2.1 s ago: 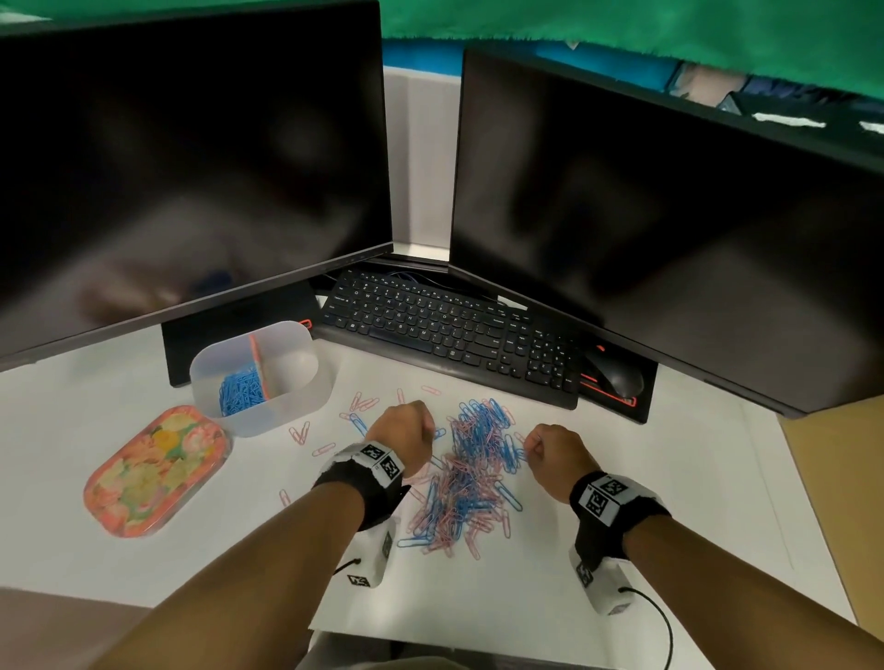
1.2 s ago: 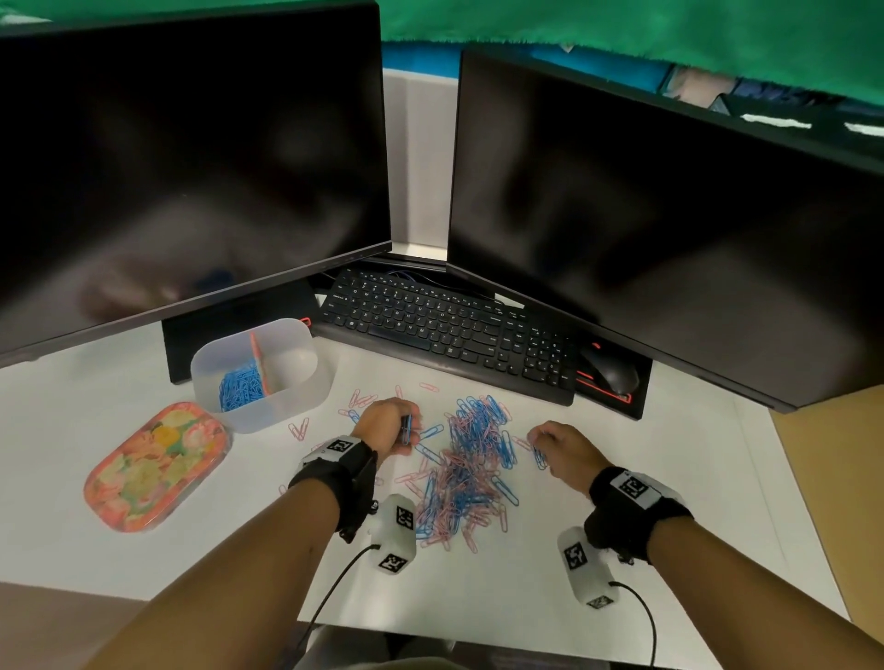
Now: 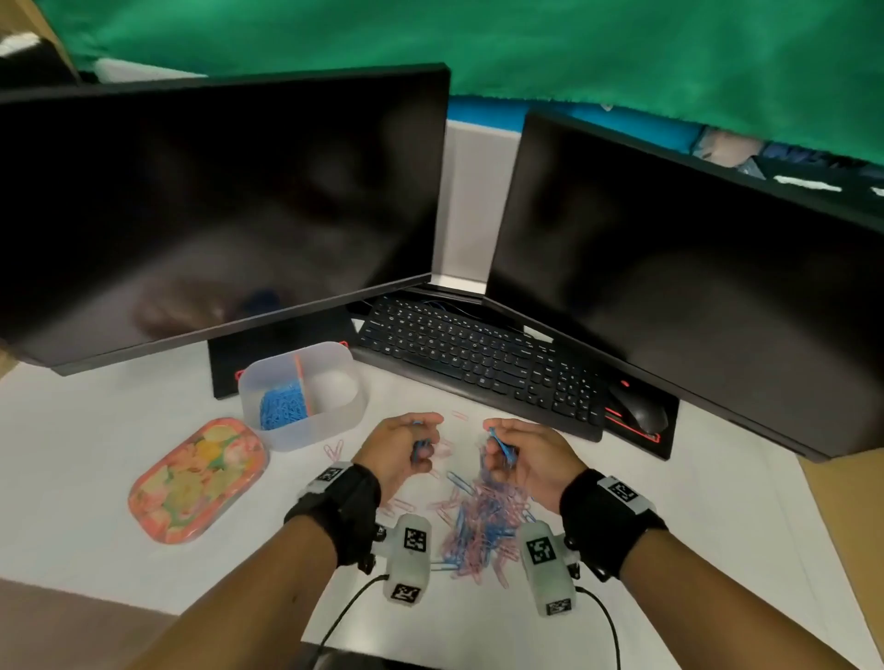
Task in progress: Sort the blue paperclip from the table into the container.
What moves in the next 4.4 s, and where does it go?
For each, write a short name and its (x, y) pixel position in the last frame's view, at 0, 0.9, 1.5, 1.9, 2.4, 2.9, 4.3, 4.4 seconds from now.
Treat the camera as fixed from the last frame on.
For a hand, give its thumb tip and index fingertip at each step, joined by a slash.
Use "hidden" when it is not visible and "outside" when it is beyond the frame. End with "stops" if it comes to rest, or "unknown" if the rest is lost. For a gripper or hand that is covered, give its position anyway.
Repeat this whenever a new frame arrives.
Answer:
bunch of blue paperclips: (420, 448) (248, 404) (309, 434) (218, 407) hidden hidden hidden hidden
bunch of blue paperclips: (504, 449) (316, 373) (381, 417) (375, 433) (323, 396) hidden hidden hidden
left hand: (431, 432)/(444, 424) (260, 388)/(271, 369) (322, 411)/(335, 394) (225, 380)/(240, 373) (226, 372)/(244, 361) (294, 441)/(308, 444) (401, 454)/(426, 448) (410, 464)/(431, 460)
right hand: (495, 433)/(483, 429) (292, 388)/(285, 393) (348, 425)/(355, 440) (351, 442)/(354, 448) (317, 384)/(303, 382) (371, 385)/(352, 389) (471, 484)/(455, 473) (472, 484)/(456, 473)

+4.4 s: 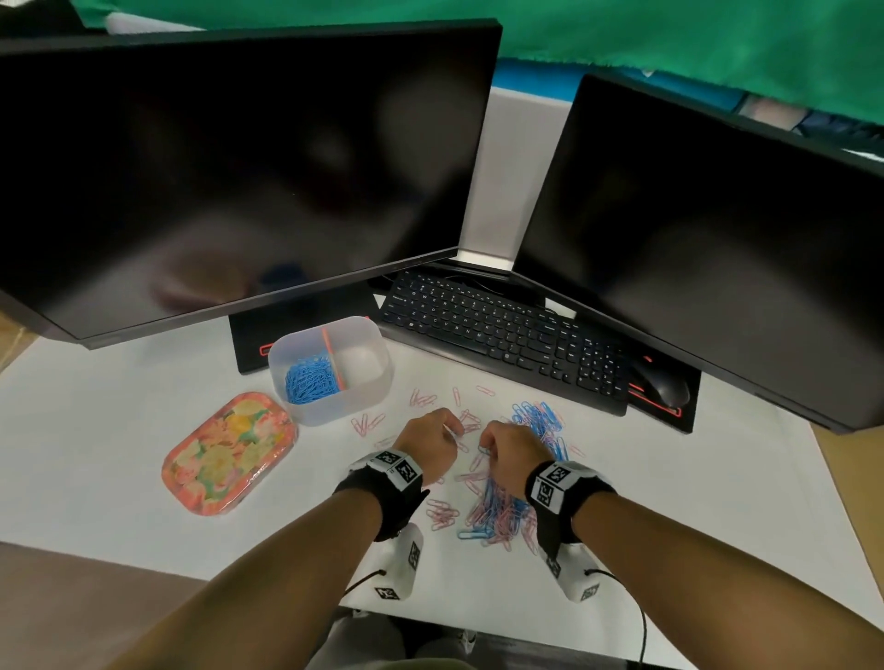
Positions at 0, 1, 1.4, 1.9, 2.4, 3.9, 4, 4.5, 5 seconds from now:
left hand: (442, 437)/(462, 434) (518, 517)/(552, 512) (446, 497)/(495, 485) (466, 453)/(495, 428) (467, 418)/(477, 414) (456, 403)/(466, 409) (459, 407)/(475, 413) (467, 429)/(466, 425) (423, 393)/(436, 376)
right hand: (502, 457)/(484, 447) (579, 427)/(570, 430) (579, 425)/(563, 424) (560, 443)/(545, 434) (565, 427)/(559, 435) (571, 420)/(559, 424) (570, 424)/(554, 425) (556, 431)/(557, 432) (497, 390)/(505, 405)

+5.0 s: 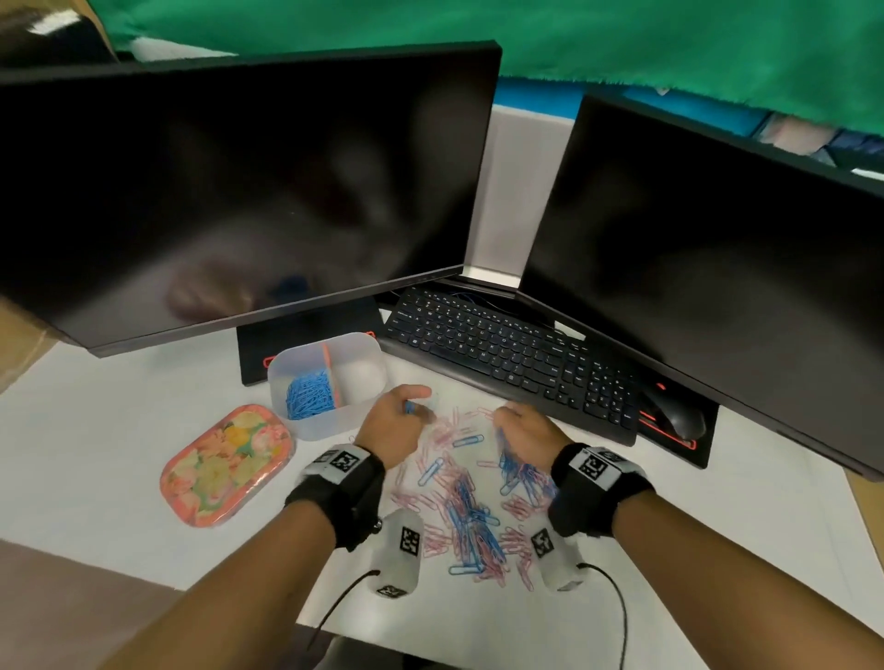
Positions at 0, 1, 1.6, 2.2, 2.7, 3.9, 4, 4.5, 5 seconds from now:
bunch of blue paperclips: hidden hidden hidden hidden hidden (409, 467) (403, 473) (406, 460) (409, 448)
bunch of blue paperclips: hidden hidden hidden hidden hidden (510, 485) (506, 486) (489, 470) (473, 454)
left hand: (419, 414)/(434, 397) (303, 347)/(314, 343) (444, 490)/(460, 500) (446, 522)/(440, 532) (426, 501)/(442, 487) (398, 460)/(418, 450) (402, 461)/(419, 452) (422, 470)/(427, 467) (394, 455)/(415, 445)
right hand: (495, 414)/(502, 431) (339, 363)/(322, 366) (545, 478)/(529, 492) (494, 501)/(477, 491) (514, 491)/(493, 490) (510, 477)/(487, 469) (508, 476)/(485, 468) (498, 482)/(490, 483) (471, 462)/(456, 459)

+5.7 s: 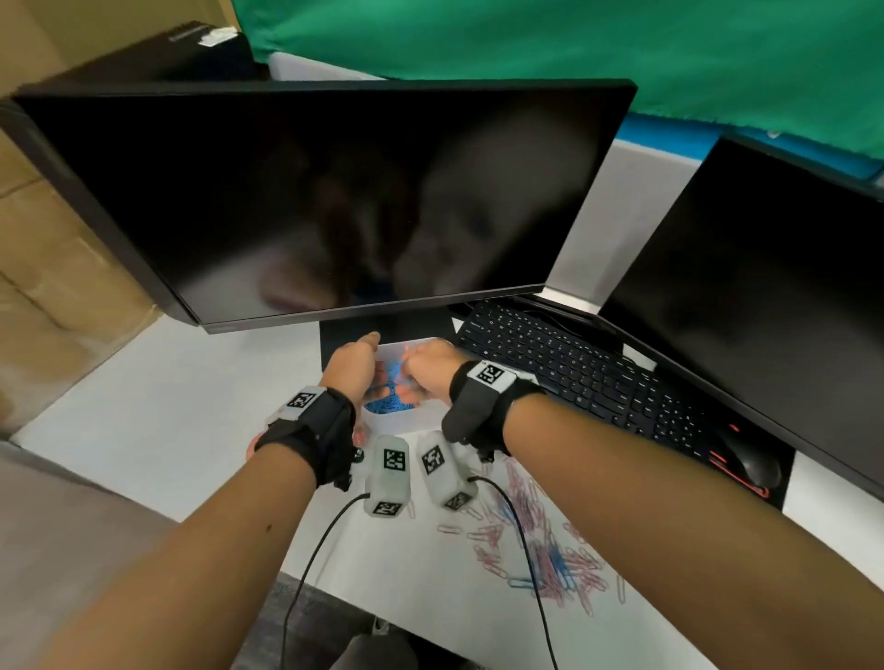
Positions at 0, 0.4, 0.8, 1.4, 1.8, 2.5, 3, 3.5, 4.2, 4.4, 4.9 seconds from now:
bunch of blue paperclips: hidden hidden hidden hidden (596, 523) (673, 533) (641, 525) (606, 516) (442, 395) (425, 384) hidden
left hand: (375, 337)/(381, 345) (401, 352)/(411, 354) (523, 531)/(527, 535) (533, 548)/(525, 535) (505, 521)/(529, 517) (536, 516)/(527, 506) (532, 503)/(550, 508) (527, 469)/(531, 473) (382, 341)/(391, 354) (378, 339)/(377, 341) (432, 370)/(445, 374)
right hand: (405, 368)/(397, 370) (451, 367)/(436, 369) (568, 518)/(556, 520) (573, 552)/(560, 540) (586, 537)/(580, 523) (658, 526)/(644, 536) (644, 554)/(630, 548) (593, 495)/(597, 513) (426, 375)/(423, 376) (409, 376)/(407, 369) (473, 378)/(462, 373)

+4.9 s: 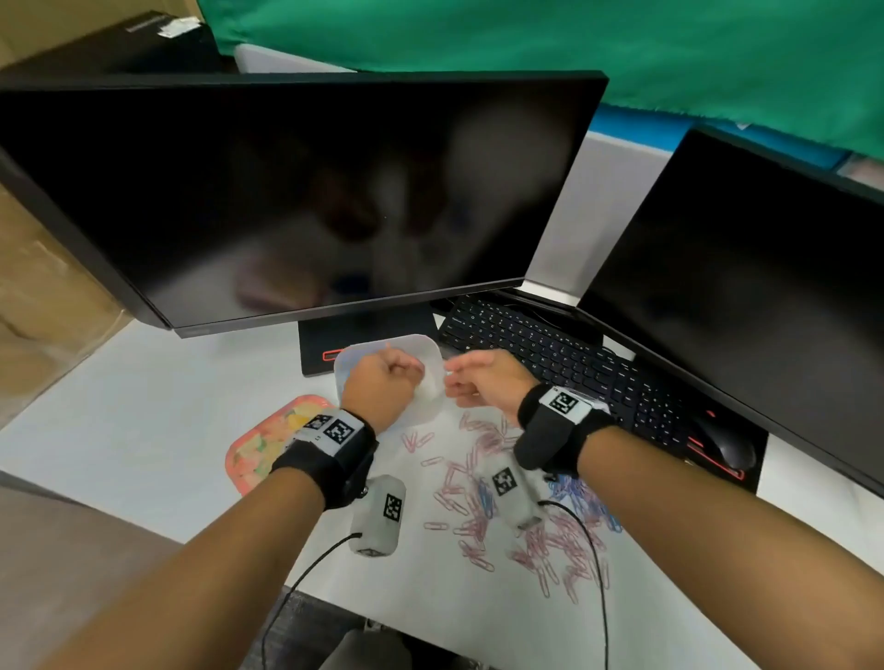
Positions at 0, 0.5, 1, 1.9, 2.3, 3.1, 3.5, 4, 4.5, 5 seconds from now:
bunch of blue paperclips: hidden hidden hidden (477, 448) hidden hidden (490, 422) (456, 414) (419, 405) (378, 395)
bunch of blue paperclips: hidden hidden hidden hidden hidden hidden hidden (624, 499) (607, 500) (466, 435)
left hand: (412, 367)/(426, 371) (482, 491)/(490, 486) (467, 481)/(479, 478) (472, 458)/(485, 440) (496, 440)/(505, 437) (524, 443)/(524, 445) (481, 431)/(496, 416) (476, 464)/(478, 465) (476, 474)/(474, 474) (379, 387)/(394, 374)
right hand: (454, 374)/(443, 369) (526, 497)/(510, 493) (528, 504)/(515, 509) (527, 499)/(513, 496) (529, 500)/(508, 488) (641, 489)/(622, 479) (628, 517)/(628, 512) (629, 504)/(614, 497) (611, 478)/(595, 492) (457, 419)/(441, 420)

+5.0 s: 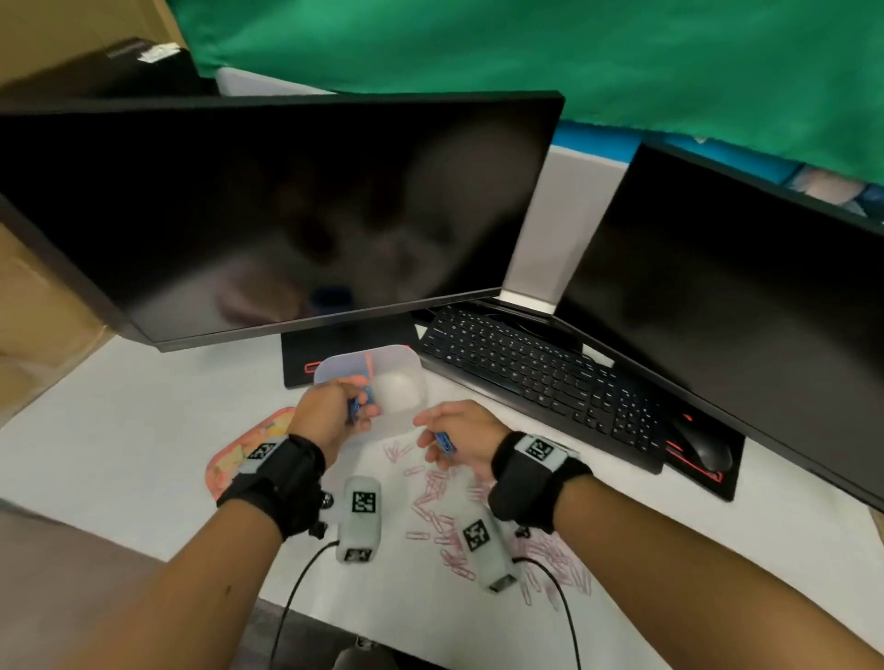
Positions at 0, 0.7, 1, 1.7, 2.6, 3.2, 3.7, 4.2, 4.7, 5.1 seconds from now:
left hand: (357, 396)/(372, 383) (325, 358)/(335, 353) (338, 358)/(359, 356) (525, 488)/(543, 471) (505, 479)/(501, 469) (477, 457)/(494, 461) (494, 473)/(494, 472) (486, 456)/(495, 458) (484, 458)/(500, 464) (481, 471)/(479, 462)
right hand: (434, 427)/(418, 428) (371, 371)/(358, 360) (461, 398)/(448, 390) (594, 520)/(581, 496) (560, 496)/(555, 492) (568, 488)/(566, 487) (570, 480)/(565, 476) (545, 481)/(522, 473) (541, 493)/(514, 477) (551, 475)/(543, 487)

